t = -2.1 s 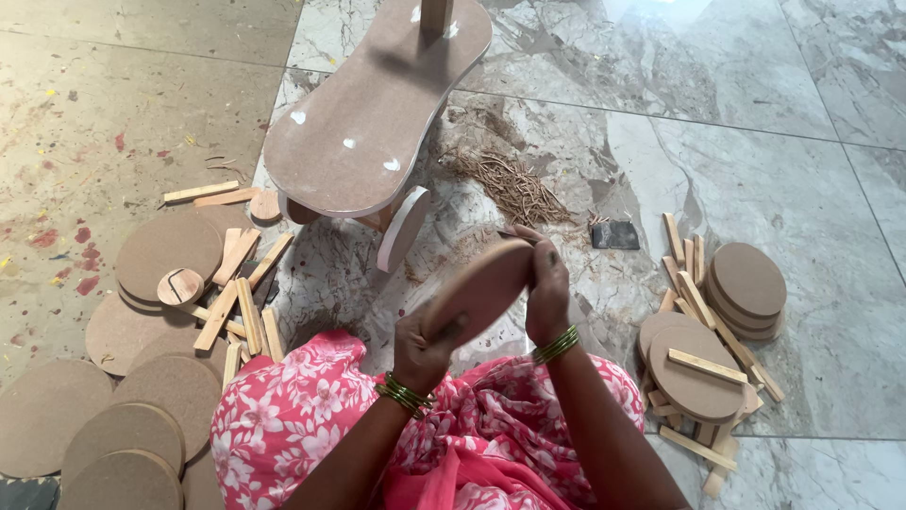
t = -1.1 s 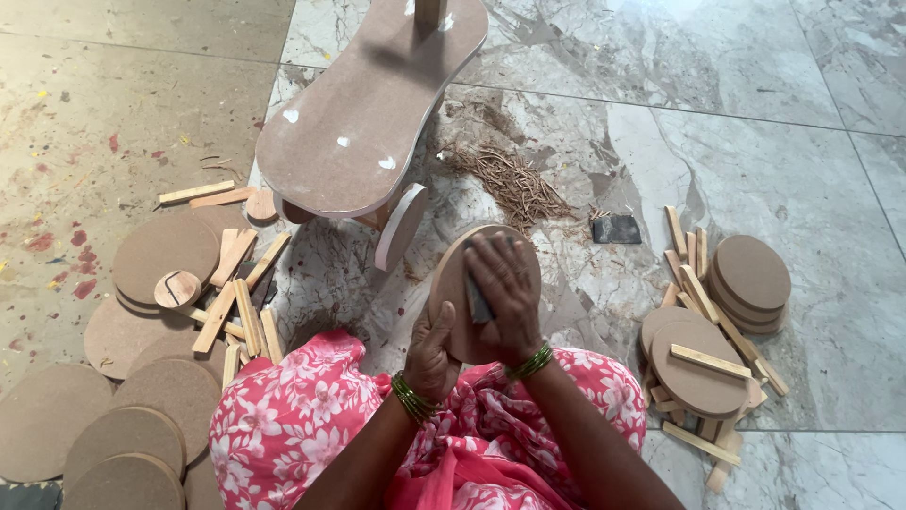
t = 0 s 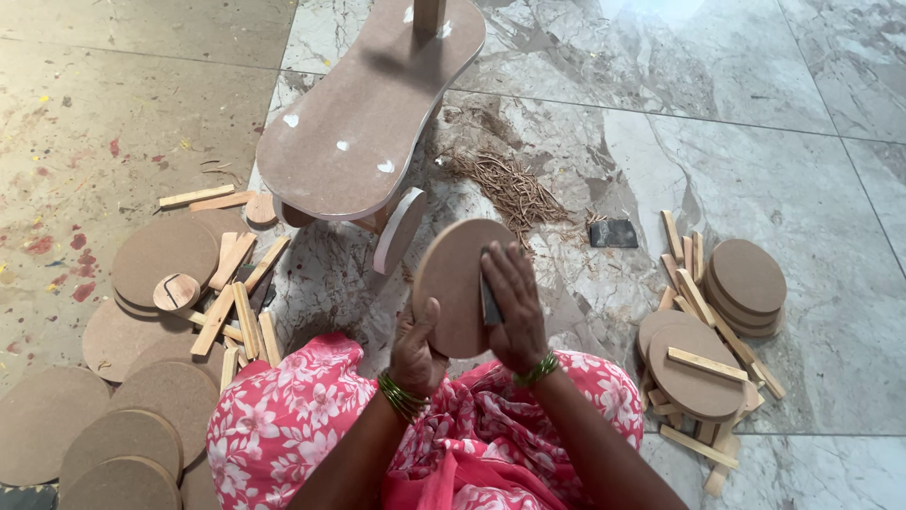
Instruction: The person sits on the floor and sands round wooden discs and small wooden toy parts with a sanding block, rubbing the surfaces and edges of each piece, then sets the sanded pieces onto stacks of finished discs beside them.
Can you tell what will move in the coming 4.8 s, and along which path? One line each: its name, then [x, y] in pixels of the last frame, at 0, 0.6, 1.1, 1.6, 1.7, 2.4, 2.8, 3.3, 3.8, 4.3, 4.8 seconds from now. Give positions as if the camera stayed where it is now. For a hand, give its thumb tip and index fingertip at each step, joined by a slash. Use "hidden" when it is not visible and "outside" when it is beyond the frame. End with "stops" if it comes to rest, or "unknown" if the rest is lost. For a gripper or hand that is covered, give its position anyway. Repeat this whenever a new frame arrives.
round wooden disc: [466, 288] [476, 296] [458, 299] [454, 281] [471, 291] [454, 283] [463, 291] [451, 281] stops
dark sanding block: [494, 293] [544, 265] [446, 343] [456, 321] [460, 294] [475, 302] [485, 275] [481, 284] [465, 299] [461, 307] [452, 311]
left hand: [429, 301]/[443, 277] [427, 300]/[441, 277] [410, 271]/[454, 277] [406, 282]/[457, 275] [422, 292]/[452, 273] [412, 290]/[443, 271] [421, 295]/[448, 275] [407, 292]/[434, 271] [402, 290]/[428, 267] [403, 287]/[433, 269] [409, 287]/[447, 273]
right hand: [492, 299]/[482, 258] [533, 265]/[523, 242] [444, 359]/[430, 329] [458, 338]/[445, 297] [468, 317]/[454, 277] [470, 317]/[462, 278] [478, 301]/[474, 257] [472, 308]/[466, 266] [460, 320]/[452, 278] [461, 324]/[453, 282] [446, 329]/[438, 288]

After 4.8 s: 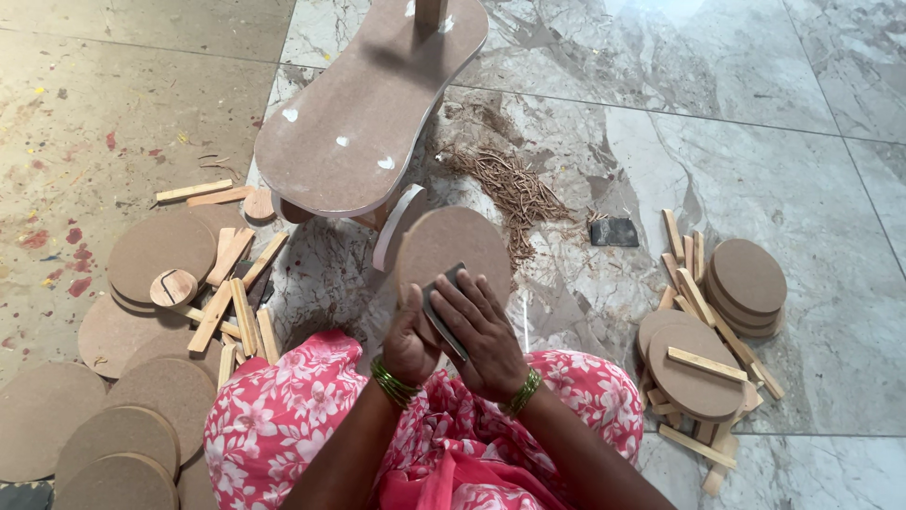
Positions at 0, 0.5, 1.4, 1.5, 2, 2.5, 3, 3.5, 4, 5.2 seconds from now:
round wooden disc: [452, 275] [468, 282] [740, 362] [737, 359] [736, 352] stops
round wooden disc: [115, 490] [115, 490] [115, 490] [112, 507] [115, 500] outside [407, 301] [424, 314] [418, 321] [412, 323]
dark sanding block: [452, 309] [529, 318] [722, 379] [711, 380] [670, 317] [605, 282] [510, 277] [469, 291] [455, 297] [454, 295]
left hand: [409, 285]/[446, 271] [418, 282]/[433, 259] [138, 498]/[111, 489] [132, 507]/[106, 497] outside/[132, 501] [75, 460]/[51, 442] [412, 300]/[405, 283] [427, 328]/[432, 301] [427, 328]/[429, 302] [421, 323]/[415, 307]
right hand: [445, 327]/[438, 286] [538, 276]/[516, 273] [752, 373]/[744, 358] [735, 379]/[729, 360] [679, 317]/[674, 301] [629, 278]/[618, 266] [522, 274]/[518, 252] [470, 299]/[456, 266] [462, 304]/[441, 277] [449, 296]/[443, 279]

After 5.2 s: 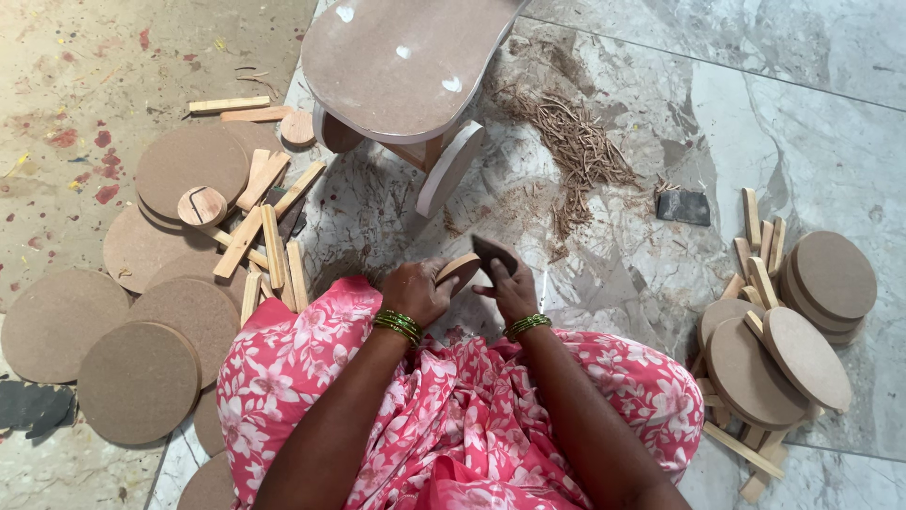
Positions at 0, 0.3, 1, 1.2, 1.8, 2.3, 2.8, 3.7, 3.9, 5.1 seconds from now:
round wooden disc: [454, 278] [452, 278] [455, 279] [469, 271] [468, 270] [472, 269] [463, 274] [469, 267] [450, 279] [460, 275]
dark sanding block: [493, 255] [471, 264] [469, 269] [502, 254] [502, 267] [508, 250] [494, 253] [510, 250] [459, 267] [492, 255]
right hand: [487, 256]/[483, 237] [481, 277]/[462, 251] [486, 281]/[462, 256] [494, 260]/[492, 230] [492, 266]/[485, 250] [502, 253]/[498, 223] [498, 265]/[496, 230] [500, 257]/[500, 224] [479, 271]/[451, 252] [498, 258]/[487, 220]

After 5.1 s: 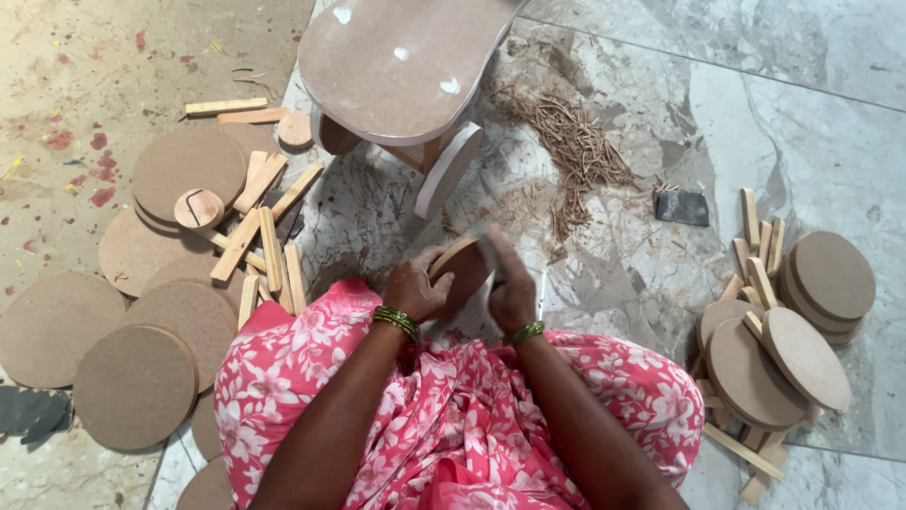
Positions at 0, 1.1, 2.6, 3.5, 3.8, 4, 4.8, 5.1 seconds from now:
round wooden disc: [459, 276] [444, 281] [445, 279] [437, 270] [435, 269] [436, 269] [444, 267] [453, 269]
dark sanding block: [491, 256] [466, 264] [470, 270] [445, 297] [450, 300] [442, 322] [452, 294] [449, 293]
left hand: [452, 275]/[446, 252] [441, 260]/[438, 231] [443, 262]/[436, 219] [421, 236]/[418, 211] [421, 237]/[416, 212] [422, 238]/[417, 212] [420, 232]/[427, 217] [423, 238]/[442, 225]
right hand: [497, 259]/[485, 221] [477, 268]/[467, 243] [473, 290]/[458, 247] [464, 323]/[441, 280] [455, 330]/[448, 290] [457, 339]/[443, 304] [461, 319]/[450, 273] [463, 310]/[449, 261]

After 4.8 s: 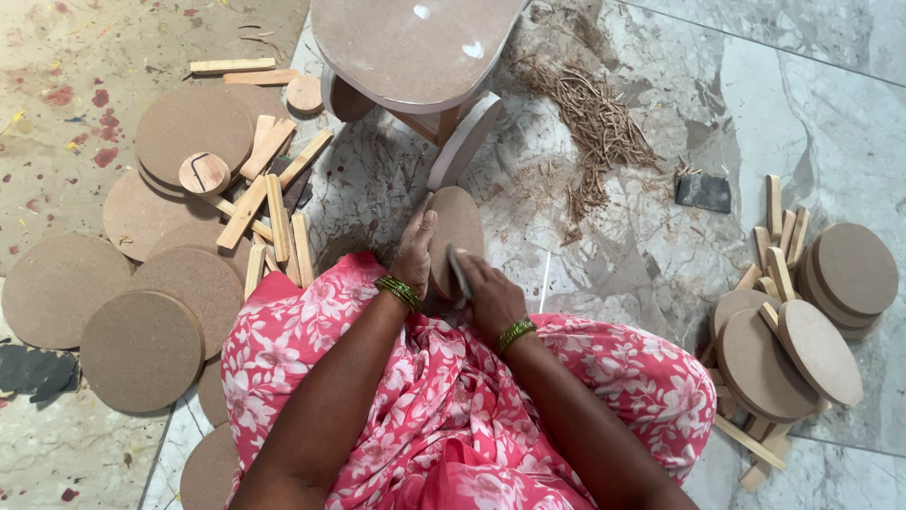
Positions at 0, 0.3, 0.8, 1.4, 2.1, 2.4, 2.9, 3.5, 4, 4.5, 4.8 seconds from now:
round wooden disc: [453, 244] [462, 246] [477, 252] [482, 253] [448, 259] [446, 259] [464, 257] [493, 247] [525, 243] [551, 258] [545, 290]
dark sanding block: [460, 272] [458, 270] [503, 247] [553, 236] [463, 284] [466, 276] [484, 246] [517, 237] [565, 224] [609, 189] [543, 248]
left hand: [431, 207]/[437, 192] [433, 214]/[452, 201] [461, 278]/[471, 211] [460, 256]/[468, 222] [468, 232]/[439, 194] [461, 231]/[437, 194] [476, 261]/[467, 214] [464, 231]/[477, 224] [483, 241]/[495, 219] [519, 277]/[525, 247] [540, 299]/[543, 286]
right hand: [468, 297]/[459, 250] [470, 289]/[459, 238] [495, 257]/[498, 216] [548, 230]/[568, 221] [469, 291]/[453, 261] [469, 280]/[459, 246] [479, 253]/[477, 230] [521, 256]/[518, 207] [551, 237]/[562, 189] [621, 185]/[608, 169] [554, 234]/[549, 199]

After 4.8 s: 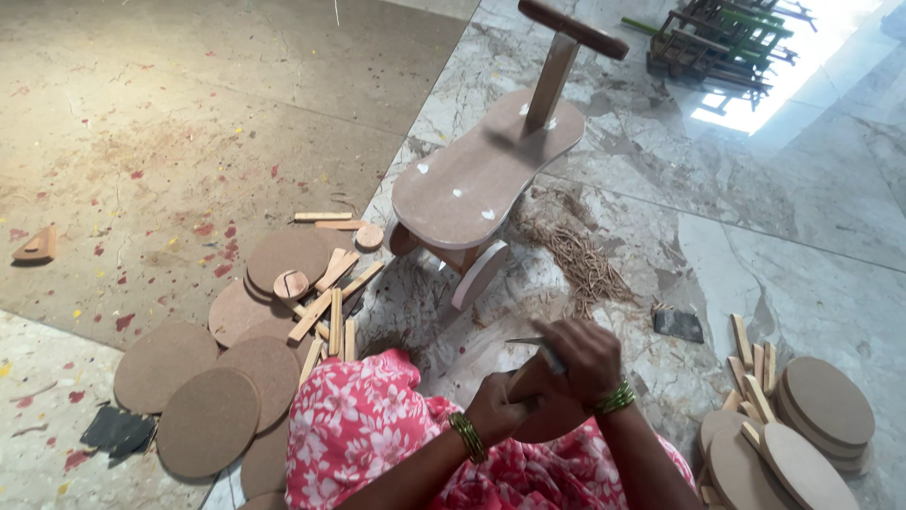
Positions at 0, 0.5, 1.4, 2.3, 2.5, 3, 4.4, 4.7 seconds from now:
round wooden disc: [546, 397] [536, 394] [533, 390] [529, 385] [535, 379] stops
dark sanding block: [541, 351] [545, 356] [553, 363] hidden hidden [590, 328] hidden [597, 328]
left hand: [542, 404]/[545, 394] [530, 407]/[543, 391] [545, 396]/[540, 386] [539, 399]/[538, 381] [534, 392]/[538, 365] [535, 393]/[537, 369] [531, 394]/[542, 372] [537, 389]/[543, 362]
right hand: [548, 340]/[544, 313] [523, 366]/[521, 330] [536, 344]/[544, 325] [518, 341]/[528, 324] [553, 315]/[548, 303] [561, 309]/[552, 303] [530, 330]/[536, 316] [557, 309]/[552, 299]

